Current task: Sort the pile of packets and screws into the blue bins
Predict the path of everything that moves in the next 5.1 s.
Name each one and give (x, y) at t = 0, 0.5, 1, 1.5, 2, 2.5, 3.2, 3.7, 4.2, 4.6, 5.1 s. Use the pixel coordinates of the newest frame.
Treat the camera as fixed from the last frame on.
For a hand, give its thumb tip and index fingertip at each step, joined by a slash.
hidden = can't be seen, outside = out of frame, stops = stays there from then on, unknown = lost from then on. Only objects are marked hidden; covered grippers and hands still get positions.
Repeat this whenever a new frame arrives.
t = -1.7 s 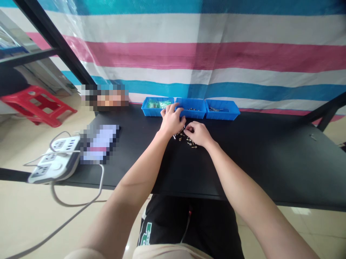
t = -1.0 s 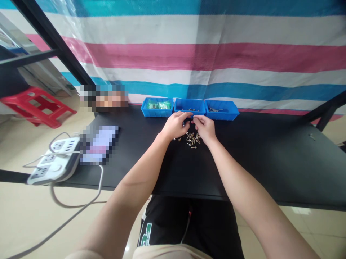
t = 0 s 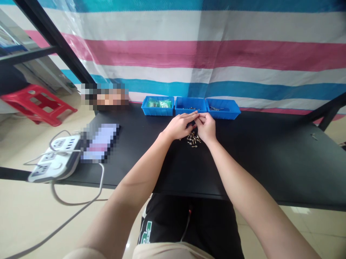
left hand: (190, 126)/(201, 116) (184, 120)/(185, 102) (185, 121)/(184, 103) (184, 120)/(184, 106) (183, 119)/(183, 107) (183, 117)/(182, 108) (182, 117)/(182, 110) (183, 117)/(184, 110) (183, 116)/(184, 111) (183, 117)/(184, 111) (184, 113)/(185, 109)
right hand: (193, 115)/(196, 117) (189, 119)/(190, 121) (186, 122)/(186, 126) (186, 122)/(186, 126) (185, 123)/(186, 127) (188, 128)/(190, 125) (183, 128)/(188, 133) (182, 127)/(188, 133) (182, 127)/(187, 133) (182, 126)/(188, 133) (183, 123)/(188, 133)

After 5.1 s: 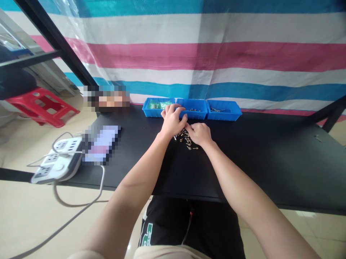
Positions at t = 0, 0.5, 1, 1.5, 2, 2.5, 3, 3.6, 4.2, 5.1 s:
small dark screw: hidden (199, 124) (194, 122) (192, 118) (196, 117) hidden hidden hidden hidden hidden
left hand: (185, 115)/(186, 110) (196, 128)/(198, 126) (193, 124)/(193, 126) (190, 119)/(191, 119) (195, 123)/(198, 115) (186, 121)/(180, 103) (187, 123)/(181, 106) (184, 122)/(183, 108) (184, 122)/(186, 121) (182, 127)/(184, 129)

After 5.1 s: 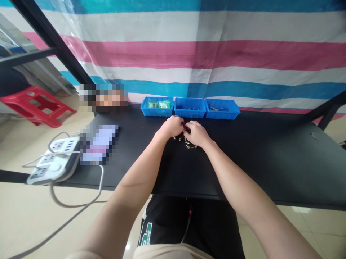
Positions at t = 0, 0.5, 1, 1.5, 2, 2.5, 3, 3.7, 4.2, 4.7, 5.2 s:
left hand: (181, 126)/(183, 128) (181, 127)/(183, 129) (181, 126)/(183, 129) (181, 127)/(183, 130) (182, 127)/(184, 129) (182, 127)/(183, 129) (182, 127)/(184, 129) (181, 126)/(186, 127) (182, 117)/(186, 120) (187, 116)/(185, 119) (187, 110)/(182, 119)
right hand: (185, 130)/(184, 131) (184, 131)/(184, 131) (186, 131)/(184, 131) (185, 131)/(184, 131) (185, 131)/(184, 132) (184, 131)/(184, 131) (184, 131)/(183, 132) (183, 131)/(182, 132) (186, 123)/(185, 122) (187, 121)/(188, 122) (188, 122)/(186, 127)

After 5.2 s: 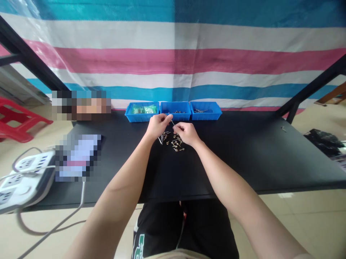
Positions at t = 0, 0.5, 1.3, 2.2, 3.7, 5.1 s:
long silver screw: (173, 123) (196, 110) (190, 110) hidden hidden hidden
small metal screw: hidden hidden hidden (174, 131) (176, 122) hidden
left hand: (172, 115)/(168, 124) (174, 114)/(172, 124) (173, 124)/(171, 128) (170, 130)/(172, 131) (175, 122)/(177, 123) (171, 129)/(170, 130)
right hand: (174, 126)/(173, 131) (193, 113)/(190, 119) (188, 114)/(188, 124) (174, 133)/(173, 134) (175, 125)/(175, 122) (175, 126)/(179, 112)

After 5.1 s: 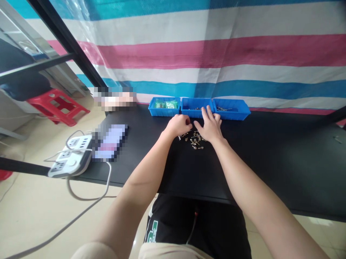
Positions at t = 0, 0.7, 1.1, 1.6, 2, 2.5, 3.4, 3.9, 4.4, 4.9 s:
long silver screw: hidden hidden hidden (193, 117) (193, 119) (193, 120) (225, 105) (223, 108) hidden hidden
left hand: (190, 125)/(189, 126) (189, 129)/(190, 131) (191, 124)/(191, 125) (193, 117)/(194, 115) (193, 111)/(192, 114) (194, 109)/(193, 118) (195, 121)/(197, 120) (195, 120)/(195, 121) (190, 126)/(189, 126) (190, 126)/(190, 127)
right hand: (195, 122)/(201, 108) (192, 125)/(191, 121) (194, 124)/(190, 123) (195, 124)/(193, 117) (194, 122)/(193, 122) (195, 122)/(194, 126) (223, 110)/(218, 112) (229, 109)/(223, 115) (194, 128)/(194, 125) (193, 130)/(193, 131)

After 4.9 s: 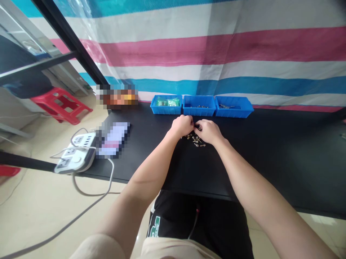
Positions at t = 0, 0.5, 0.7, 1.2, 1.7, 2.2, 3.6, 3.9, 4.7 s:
left hand: (192, 124)/(192, 124) (192, 123)/(193, 124) (193, 124)/(194, 125) (194, 123)/(194, 125) (194, 121)/(195, 122) (198, 118)/(199, 119) (193, 119)/(195, 118) (194, 121)/(195, 120) (195, 124)/(194, 124)
right hand: (194, 128)/(195, 128) (193, 129)/(195, 129) (193, 130)/(195, 129) (191, 130)/(197, 131) (195, 125)/(199, 128) (201, 116)/(201, 122) (199, 118)/(205, 105) (198, 119)/(204, 106) (197, 128)/(197, 128)

